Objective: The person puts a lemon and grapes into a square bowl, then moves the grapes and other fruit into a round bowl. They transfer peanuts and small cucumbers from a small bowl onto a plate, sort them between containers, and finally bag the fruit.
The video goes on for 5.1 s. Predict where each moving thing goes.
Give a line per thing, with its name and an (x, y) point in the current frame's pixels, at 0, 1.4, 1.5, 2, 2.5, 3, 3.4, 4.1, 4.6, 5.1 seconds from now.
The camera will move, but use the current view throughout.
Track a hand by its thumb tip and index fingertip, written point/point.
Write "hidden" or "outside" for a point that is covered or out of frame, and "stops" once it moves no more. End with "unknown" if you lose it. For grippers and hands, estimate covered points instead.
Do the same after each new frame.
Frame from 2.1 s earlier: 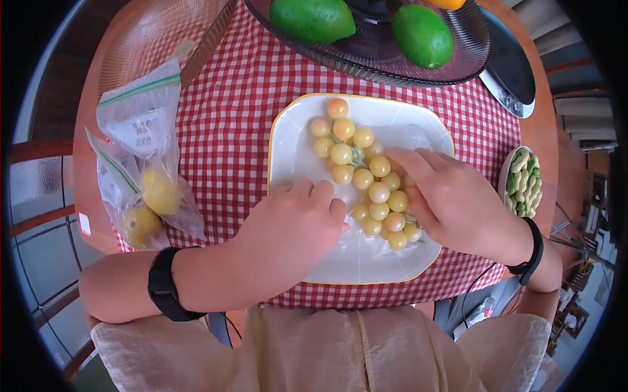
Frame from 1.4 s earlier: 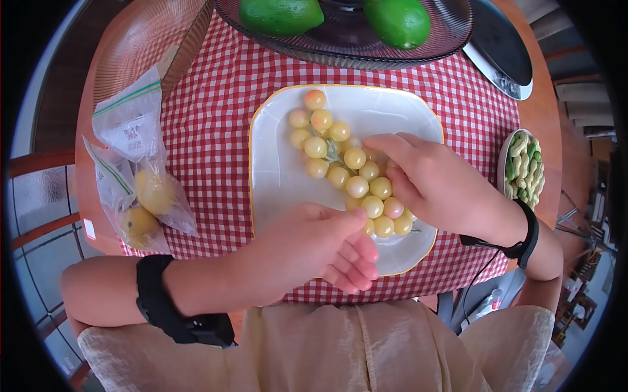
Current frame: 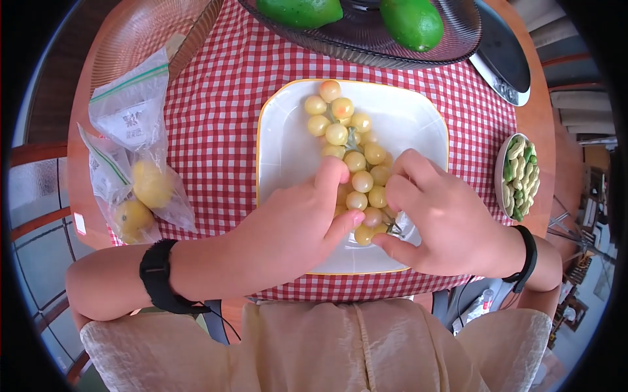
bunch of yellow-green grapes: (355, 167) (357, 169) (357, 169) (358, 164) (356, 178) (350, 180) (346, 181) (327, 180) stops
left hand: (351, 215)/(337, 183) (354, 230)/(340, 186) (352, 227)/(336, 190) (351, 197)/(325, 184) (343, 213)/(319, 210) (336, 214)/(316, 216) (340, 221)/(373, 188) (331, 241)/(341, 179) (327, 248)/(350, 181) (326, 248)/(348, 183)
right hand: (393, 229)/(396, 201) (413, 191)/(394, 139) (415, 202)/(392, 145) (387, 225)/(390, 161) (403, 142)/(391, 130) (380, 205)/(396, 237) (400, 160)/(405, 162) (373, 197)/(394, 236) (389, 183)/(381, 176) (386, 206)/(384, 186)

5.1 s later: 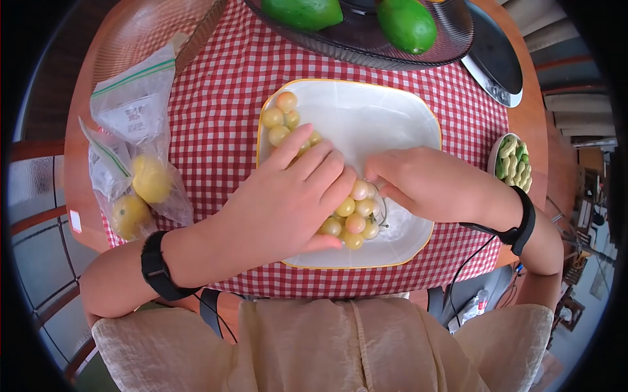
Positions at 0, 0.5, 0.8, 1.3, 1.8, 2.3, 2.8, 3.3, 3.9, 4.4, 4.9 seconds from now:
bunch of yellow-green grapes: (328, 179) (327, 179) (327, 177) (327, 175) (327, 177) (329, 176) (323, 175) (342, 167) (340, 168) (357, 181) (356, 168)
left hand: (324, 243)/(346, 178) (339, 228)/(343, 184) (337, 222)/(345, 176) (343, 213)/(343, 176) (326, 218)/(342, 174) (313, 217)/(339, 168) (302, 184)/(322, 157) (300, 174)/(336, 142) (307, 168)/(325, 145) (305, 191)/(323, 163) (357, 133)/(326, 163)
right hand: (382, 201)/(380, 182) (373, 225)/(370, 181) (379, 212)/(371, 170) (357, 231)/(375, 181) (365, 203)/(370, 181) (372, 122)/(380, 126) (331, 211)/(339, 225) (385, 218)/(377, 188) (383, 195)/(351, 172) (411, 196)/(392, 153) (420, 159)/(397, 179)

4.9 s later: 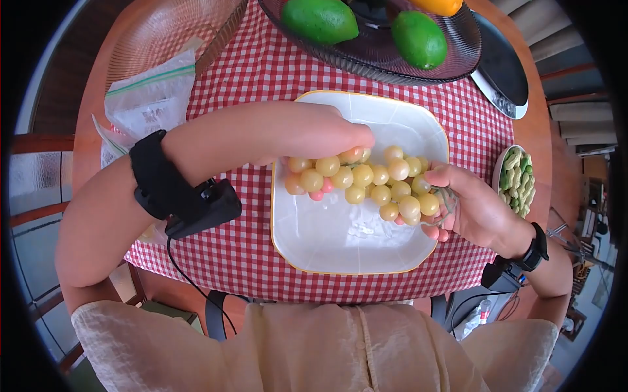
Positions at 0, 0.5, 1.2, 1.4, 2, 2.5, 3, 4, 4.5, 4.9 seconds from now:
bunch of yellow-green grapes: (367, 178) (361, 173) (366, 188) (366, 184) (375, 175) (382, 190) (382, 192) (383, 189) (381, 193) (382, 195)
left hand: (370, 144)/(339, 173) (373, 154)/(331, 152) (333, 179)/(339, 146) (349, 173)/(327, 155) (332, 152)/(332, 131) (327, 180)/(317, 173) (358, 201)/(337, 219) (336, 162)/(349, 144) (332, 184)/(345, 153) (352, 194)/(365, 159)
right hand: (429, 170)/(406, 189) (427, 193)/(433, 154) (371, 205)/(360, 163) (375, 198)/(362, 161) (390, 162)/(383, 141) (398, 142)/(402, 133) (380, 166)/(364, 131) (375, 151)/(380, 144) (383, 162)/(388, 151) (368, 181)/(373, 154)

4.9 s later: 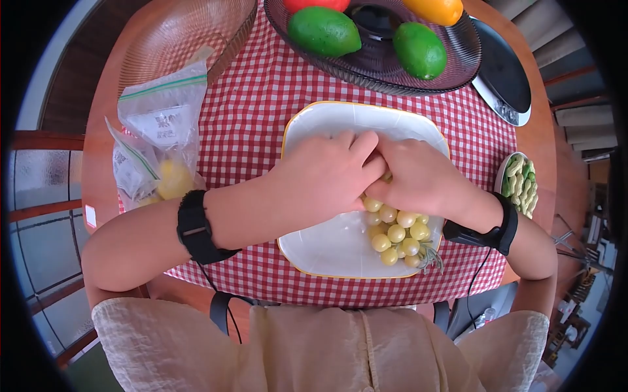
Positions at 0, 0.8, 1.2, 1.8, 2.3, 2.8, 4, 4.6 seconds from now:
bunch of yellow-green grapes: (385, 201) (386, 198) (382, 199) (355, 190) (359, 187) (353, 187) (358, 191) (359, 186)
left hand: (356, 201)/(368, 167) (358, 206)/(334, 205) (423, 200)/(425, 227) (348, 205)/(364, 194) (352, 239)/(345, 202) (341, 250)/(336, 211) (328, 250)/(346, 198) (338, 235)/(343, 204)
right hand: (371, 187)/(376, 162) (419, 181)/(405, 163) (410, 179)/(394, 164) (378, 192)/(394, 201) (399, 176)/(408, 177) (382, 201)/(398, 229) (414, 191)/(412, 184) (397, 216)/(396, 249)

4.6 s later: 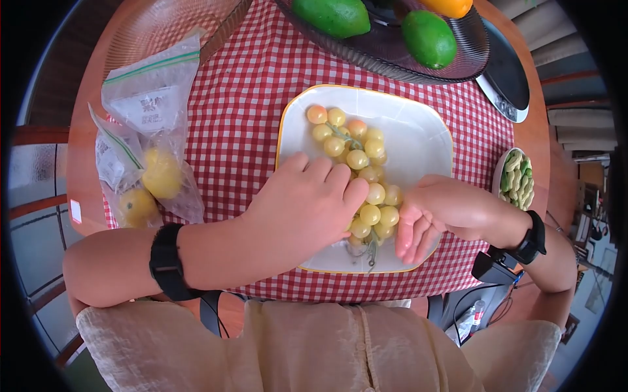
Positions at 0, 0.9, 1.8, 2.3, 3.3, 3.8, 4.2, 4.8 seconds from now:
bunch of yellow-green grapes: (359, 176) (368, 176) (381, 172) (373, 173) (375, 172) (378, 173) stops
left hand: (337, 228)/(344, 196) (328, 217)/(319, 211) (413, 187)/(412, 218) (358, 203)/(351, 182) (429, 183)/(427, 210) (335, 173)/(315, 172) (359, 209)/(352, 242) (356, 189)/(347, 185)
right hand: (403, 209)/(400, 243) (396, 205)/(387, 144) (401, 197)/(392, 157) (411, 194)/(399, 165) (412, 168)/(397, 169) (405, 174)/(396, 170) (406, 178)/(399, 175) (418, 196)/(410, 167)

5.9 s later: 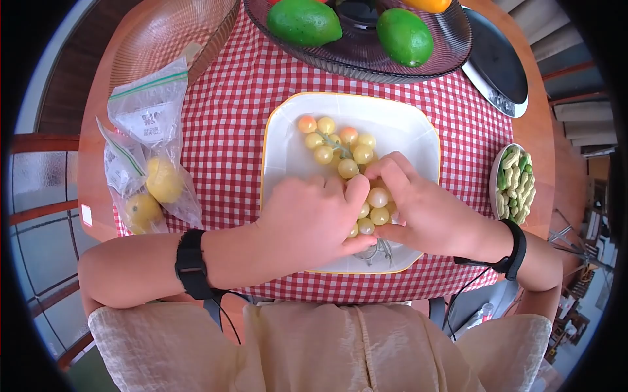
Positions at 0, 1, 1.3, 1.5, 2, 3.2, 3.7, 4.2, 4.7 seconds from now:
left hand: (363, 239)/(343, 198) (344, 221)/(339, 200) (354, 228)/(343, 200) (348, 229)/(335, 206) (335, 230)/(347, 200) (356, 168)/(339, 195) (344, 166)/(331, 175) (350, 159)/(338, 168) (346, 139)/(336, 118)
right hand: (379, 227)/(370, 180) (398, 223)/(384, 197) (376, 235)/(367, 194) (379, 232)/(383, 209) (396, 202)/(396, 190) (367, 180)/(366, 145) (390, 173)/(375, 156) (360, 155)/(369, 151) (364, 139)/(372, 125)

